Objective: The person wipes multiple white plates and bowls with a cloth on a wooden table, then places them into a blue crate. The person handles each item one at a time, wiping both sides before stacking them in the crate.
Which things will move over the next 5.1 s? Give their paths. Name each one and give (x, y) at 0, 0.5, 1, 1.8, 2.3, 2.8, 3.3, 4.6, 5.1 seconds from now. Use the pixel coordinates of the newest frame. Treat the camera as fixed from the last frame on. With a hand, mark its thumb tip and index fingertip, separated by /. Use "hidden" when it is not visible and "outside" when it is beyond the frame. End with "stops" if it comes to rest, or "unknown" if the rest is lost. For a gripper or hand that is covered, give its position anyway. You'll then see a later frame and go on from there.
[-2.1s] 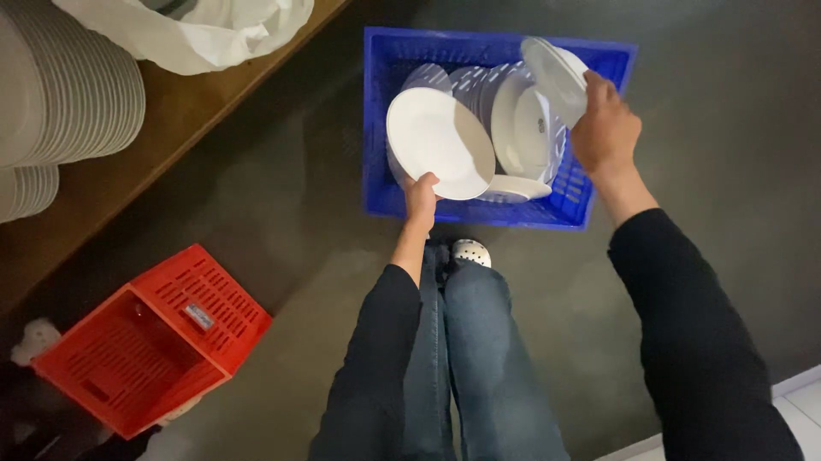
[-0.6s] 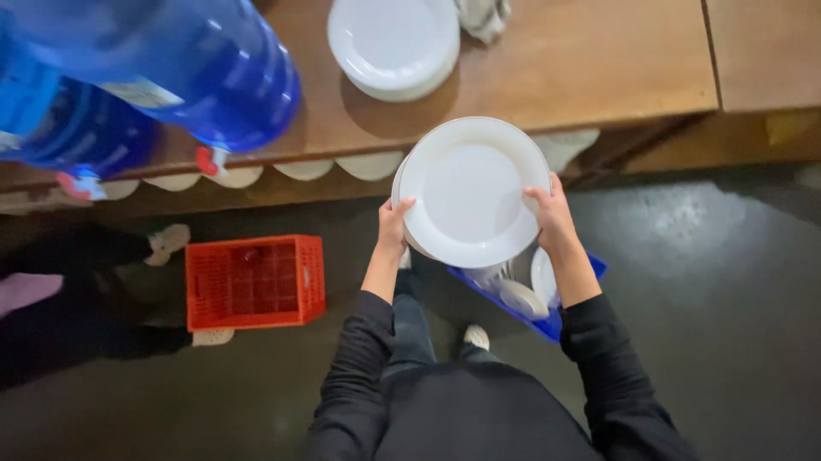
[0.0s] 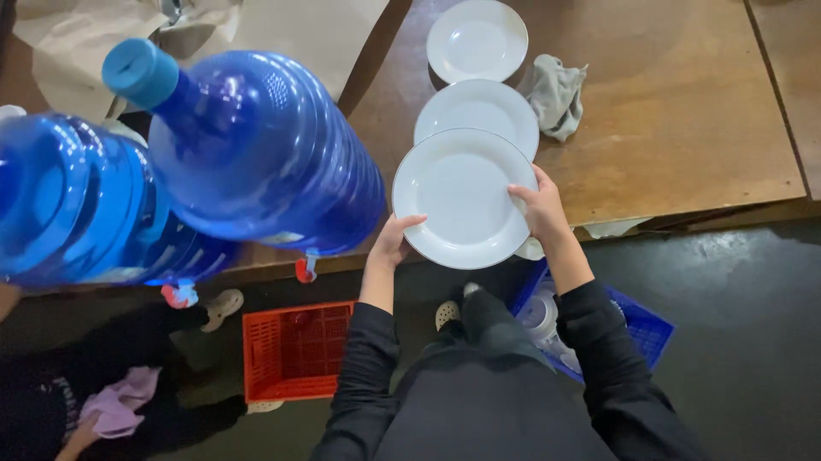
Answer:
large white plate with thin dark rim: (464, 199) (474, 119) (480, 71) (561, 81) (572, 84) (570, 78) (560, 75) (487, 107) (479, 99)
gray cloth: (555, 96) (555, 96) (553, 118) (615, 133) (611, 142) (596, 146) (644, 108) (466, 50) (494, 53)
left hand: (421, 215)/(425, 201) (434, 152)/(433, 136) (448, 107)/(441, 95) (519, 90)/(518, 82) (527, 95)/(518, 82) (525, 80)/(520, 54) (512, 88)/(508, 59) (433, 131)/(438, 106) (431, 128)/(435, 101)
right hand: (510, 188)/(515, 163) (548, 80)/(524, 88) (517, 108)/(535, 80) (602, 94)/(603, 83) (608, 101)/(615, 89) (603, 104)/(623, 87) (651, 69)/(669, 57) (461, 70)/(455, 37) (482, 75)/(479, 48)

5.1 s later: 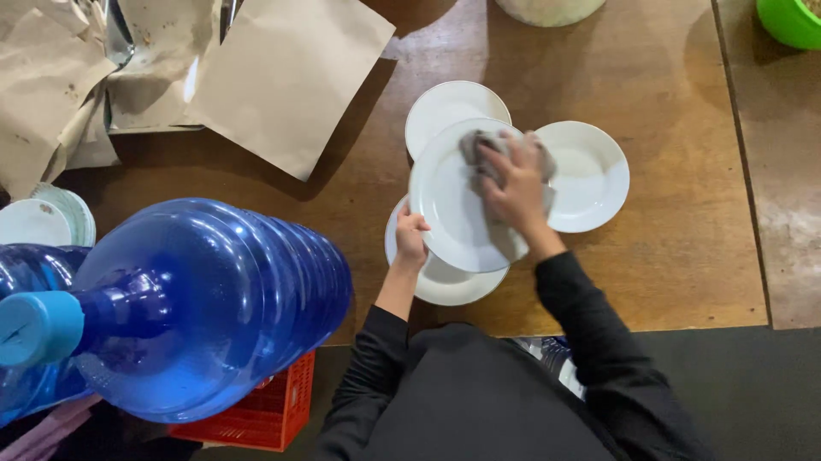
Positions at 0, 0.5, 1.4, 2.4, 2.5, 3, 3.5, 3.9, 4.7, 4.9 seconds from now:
large white plate with thin dark rim: (478, 196) (469, 202) (456, 211) (451, 191) (448, 190) (473, 201) (482, 196) (457, 189) (473, 198) (453, 186)
gray cloth: (500, 160) (495, 186) (491, 228) (434, 201) (438, 221) (442, 185) (446, 182) (513, 188) (456, 164) (445, 231)
left hand: (422, 223)/(430, 188) (414, 229)/(424, 193) (376, 193)/(414, 179) (397, 200)/(410, 201) (390, 200)/(407, 205) (419, 195)/(421, 187) (421, 199)/(431, 203) (392, 194)/(411, 195) (405, 192)/(422, 199) (391, 194)/(412, 197)
right hand: (484, 180)/(484, 151) (492, 199)/(494, 170) (516, 260)/(492, 241) (419, 241)/(419, 203) (434, 261)/(419, 237) (422, 211)/(412, 179) (433, 210)/(434, 173) (509, 208)/(522, 178) (438, 200)/(436, 166) (439, 262)/(433, 240)

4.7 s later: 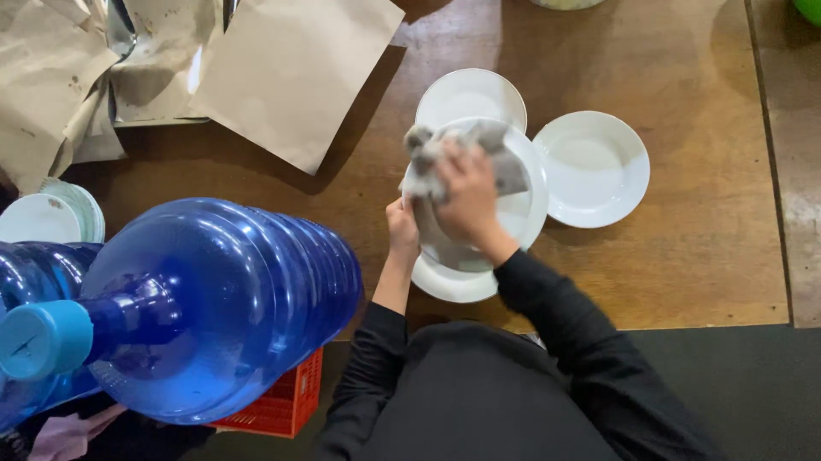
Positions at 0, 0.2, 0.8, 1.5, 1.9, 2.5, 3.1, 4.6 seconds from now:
large white plate with thin dark rim: (477, 195) (456, 183) (495, 203) (458, 169) (481, 157) (457, 175) (454, 179) (488, 188)
gray cloth: (459, 161) (449, 229) (466, 176) (552, 179) (556, 174) (492, 182) (510, 143) (592, 116)
left hand: (408, 190)/(425, 196) (393, 192)/(414, 195) (443, 191)/(447, 203) (389, 183)/(409, 179) (404, 161)/(406, 160) (393, 203)/(418, 177) (398, 218)/(408, 180) (438, 207)/(438, 187)
right hand: (441, 198)/(439, 164) (442, 261)/(437, 239) (459, 211)/(456, 178) (533, 182)/(542, 172) (520, 185)/(519, 167) (489, 208)/(485, 184) (501, 177)/(506, 150) (596, 113)/(589, 84)

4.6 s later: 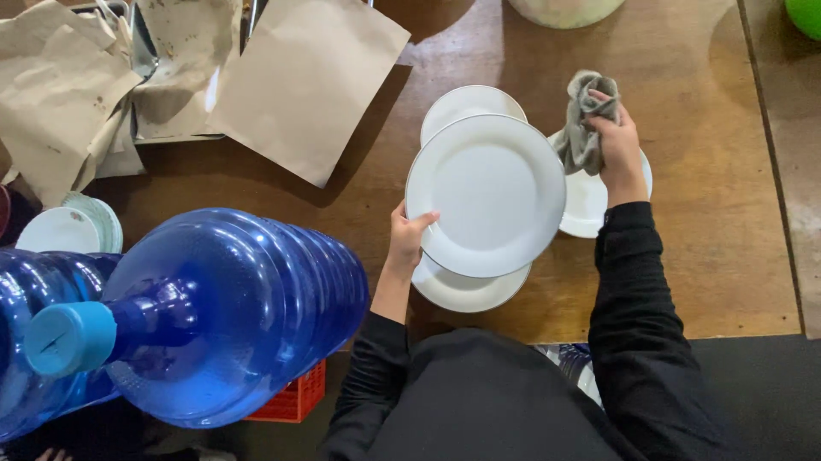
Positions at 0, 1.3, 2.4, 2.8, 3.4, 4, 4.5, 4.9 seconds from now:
large white plate with thin dark rim: (485, 195) (471, 222) (463, 238) (462, 254) stops
medium white deep plate: (591, 187) (591, 187) (591, 187) (591, 187) (582, 174) (594, 173) (582, 184) (556, 184)
gray cloth: (585, 123) (551, 251) (544, 266) (575, 229) (597, 198) (603, 203) (595, 207) (520, 187)
left hand: (436, 215)/(437, 196) (423, 215)/(417, 198) (421, 219)/(400, 222) (425, 211)/(407, 199) (526, 170)/(516, 162) (545, 173)/(543, 151) (535, 186)/(541, 157) (497, 194)/(494, 161)
right hand: (589, 121)/(582, 93) (536, 226)/(531, 227) (518, 252)/(537, 250) (569, 219)/(574, 211) (604, 186)/(612, 189) (608, 187)/(615, 182) (599, 193)/(607, 189) (508, 190)/(512, 159)

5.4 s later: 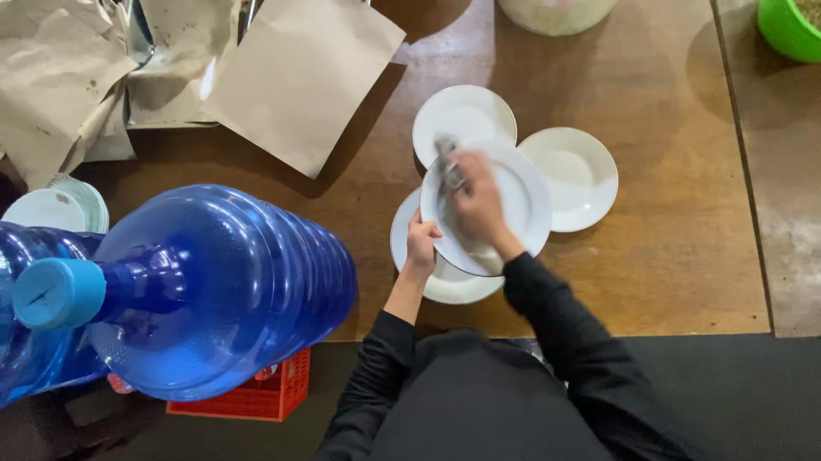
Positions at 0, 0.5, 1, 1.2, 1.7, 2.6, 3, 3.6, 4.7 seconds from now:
medium white deep plate: (486, 207) (483, 205) (475, 193) (463, 187) (470, 190) (454, 186) (467, 159) (449, 176) (456, 188)
gray cloth: (452, 173) (445, 167) (451, 161) (431, 227) (429, 210) (474, 213) (542, 189) (451, 166) (457, 123)
left hand: (434, 228)/(438, 195) (428, 227)/(436, 201) (417, 198)/(427, 188) (400, 196)/(415, 190) (405, 193)/(423, 184) (388, 179)/(413, 175) (390, 177)/(405, 164) (398, 188)/(417, 199) (406, 186)/(414, 209)
right hand: (454, 187)/(453, 158) (453, 178)/(442, 149) (456, 173)/(451, 141) (443, 246)/(426, 219) (427, 233)/(412, 207) (481, 230)/(463, 216) (531, 171)/(529, 151) (428, 183)/(422, 161) (449, 141)/(451, 121)

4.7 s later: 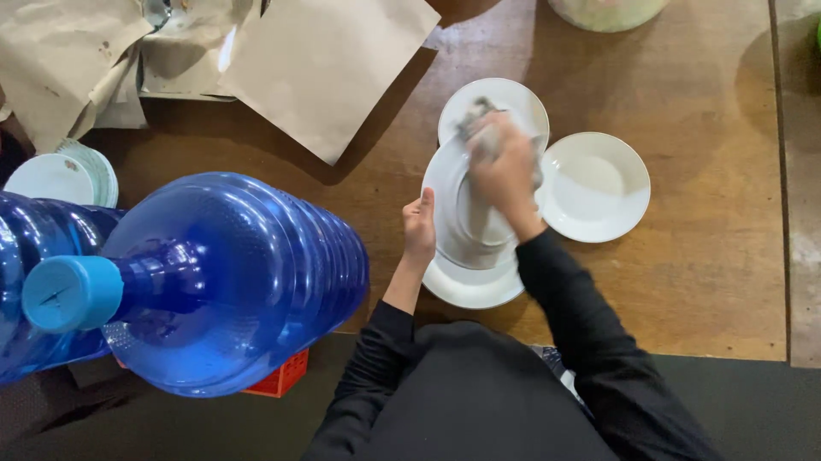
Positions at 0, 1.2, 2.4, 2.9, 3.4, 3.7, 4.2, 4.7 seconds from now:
medium white deep plate: (478, 199) (460, 189) (454, 199) (474, 211) (449, 188) (445, 161) (492, 109) (476, 22)
gray cloth: (486, 131) (490, 152) (479, 223) (445, 184) (506, 135) (488, 237) (523, 176) (515, 70)
left hand: (426, 190)/(432, 214) (400, 188)/(422, 190) (395, 187)/(430, 175) (420, 230)/(438, 198) (408, 232)/(417, 199) (409, 211)/(420, 183) (454, 136)/(447, 123) (453, 55)/(441, 45)
right hand: (477, 149)/(480, 127) (476, 194)/(470, 167) (478, 265)/(466, 247) (437, 205)/(436, 173) (494, 150)/(510, 129) (490, 204)/(498, 179) (533, 140)/(538, 127) (514, 38)/(522, 35)

